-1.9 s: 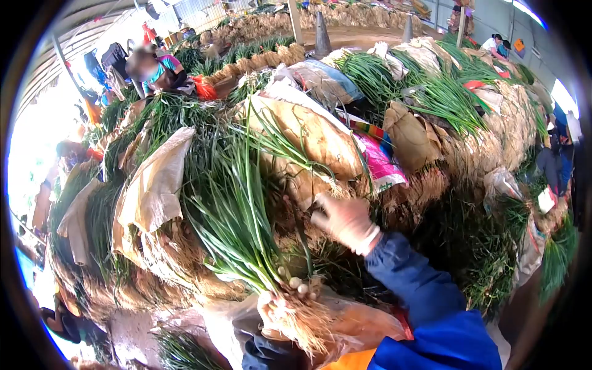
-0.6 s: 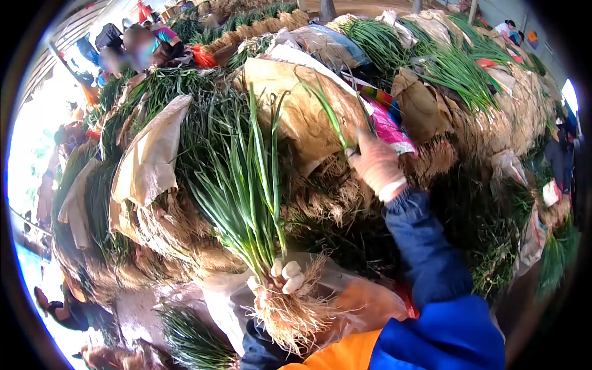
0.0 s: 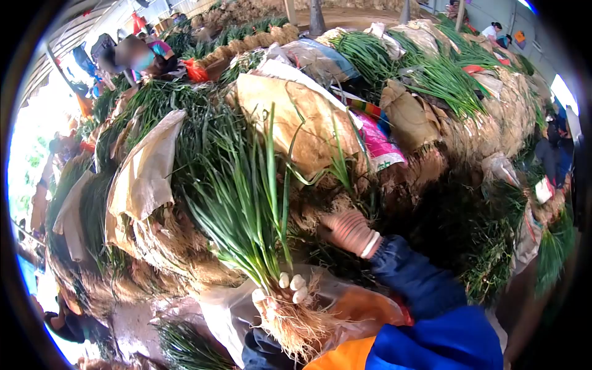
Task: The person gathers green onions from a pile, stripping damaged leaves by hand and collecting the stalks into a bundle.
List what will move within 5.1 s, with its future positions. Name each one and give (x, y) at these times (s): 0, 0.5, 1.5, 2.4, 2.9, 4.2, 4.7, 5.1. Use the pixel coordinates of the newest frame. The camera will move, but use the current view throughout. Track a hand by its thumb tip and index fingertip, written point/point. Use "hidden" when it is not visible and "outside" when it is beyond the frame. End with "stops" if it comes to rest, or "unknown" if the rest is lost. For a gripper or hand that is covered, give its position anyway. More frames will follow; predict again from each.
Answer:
bunch of green onions: (257, 233) (266, 232) (261, 238) (275, 234) (281, 239) (201, 256) (211, 214) (225, 226)
single green onion: (340, 170) (341, 169) (349, 183) (353, 183) (360, 213) hidden hidden hidden
left hand: (264, 283)/(286, 267) (270, 280)/(293, 257) (269, 283)/(295, 273) (291, 283)/(310, 276) (303, 282)/(315, 277) (215, 333)/(232, 317) (231, 249)/(237, 252) (249, 256)/(264, 266)
right hand: (317, 235)/(328, 228) (349, 202)/(359, 196) (287, 245)/(291, 242) (353, 217)/(364, 208) (346, 232)/(345, 238) (303, 231)/(309, 225) (269, 184)/(269, 172) (288, 288)/(290, 248)

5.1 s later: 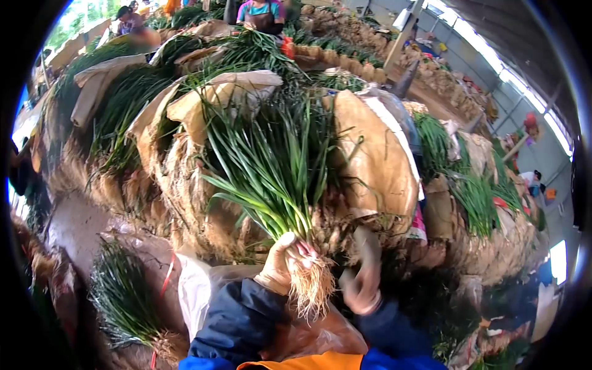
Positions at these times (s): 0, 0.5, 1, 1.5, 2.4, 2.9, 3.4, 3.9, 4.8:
bunch of green onions: (279, 196) (313, 215) (321, 215) (328, 203) (322, 210) (320, 211) (305, 273) (242, 269) (229, 294)
left hand: (289, 234)/(299, 249) (360, 252)/(369, 252) (361, 275)/(359, 279) (348, 250)/(355, 241) (333, 270)/(328, 260) (338, 280)/(330, 273) (274, 347)/(291, 344) (214, 353)/(217, 343) (163, 320)/(156, 303)
right hand: (342, 271)/(361, 237) (351, 310)/(376, 267) (347, 237)/(355, 224) (305, 245)/(310, 225) (353, 162)/(344, 170) (413, 239)/(415, 240) (388, 207)/(380, 198) (434, 209)/(434, 199) (367, 282)/(368, 269)

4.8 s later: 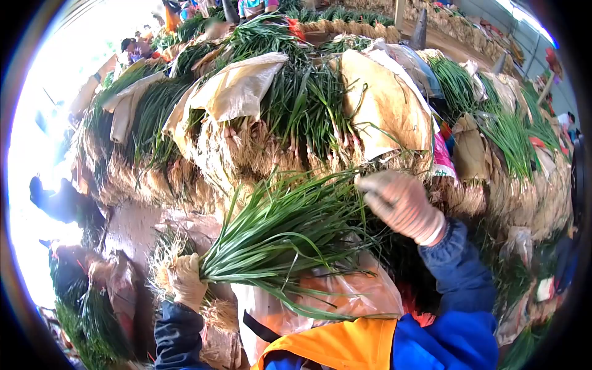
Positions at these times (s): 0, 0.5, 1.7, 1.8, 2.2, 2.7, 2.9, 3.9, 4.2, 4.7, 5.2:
bunch of green onions: (264, 245) (253, 249) (251, 259) (253, 258) (261, 261) (250, 271) (261, 267) (276, 273) (278, 272) (271, 279) (293, 265)
left hand: (204, 275)/(196, 257) (207, 273)/(198, 259) (200, 266)/(191, 258) (199, 268)/(189, 260) (192, 268)/(186, 256) (194, 275)/(187, 260) (201, 271)/(198, 256) (210, 272)/(213, 261) (213, 269)/(215, 259) (214, 269)/(219, 261) (225, 273)/(216, 256)
right hand: (366, 199)/(364, 185) (283, 254)/(286, 238) (291, 214)/(288, 208) (304, 202)/(312, 198) (373, 177)/(366, 154) (303, 203)/(295, 201) (351, 217)/(344, 211) (319, 213)/(320, 211) (372, 190)/(368, 175) (277, 249)/(286, 241) (417, 181)/(422, 164)

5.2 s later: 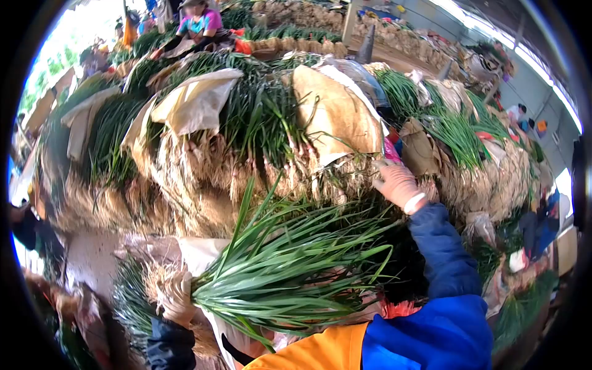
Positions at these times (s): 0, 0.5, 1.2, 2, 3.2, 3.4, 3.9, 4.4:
bunch of green onions: (266, 273) (275, 272) (290, 265) (281, 264) (256, 223) (259, 225) (255, 233) (236, 245)
left hand: (199, 290)/(188, 273) (206, 287)/(196, 273) (205, 285)/(199, 275) (212, 282)/(207, 276) (216, 288)/(212, 274) (214, 288)/(210, 272) (211, 287)/(212, 268) (213, 287)/(211, 274)
right hand: (374, 178)/(377, 162) (344, 236)/(337, 228) (381, 235)/(379, 221) (426, 188)/(428, 190) (439, 141)/(436, 126) (379, 141)/(371, 124) (311, 266)/(303, 240) (367, 202)/(365, 204)

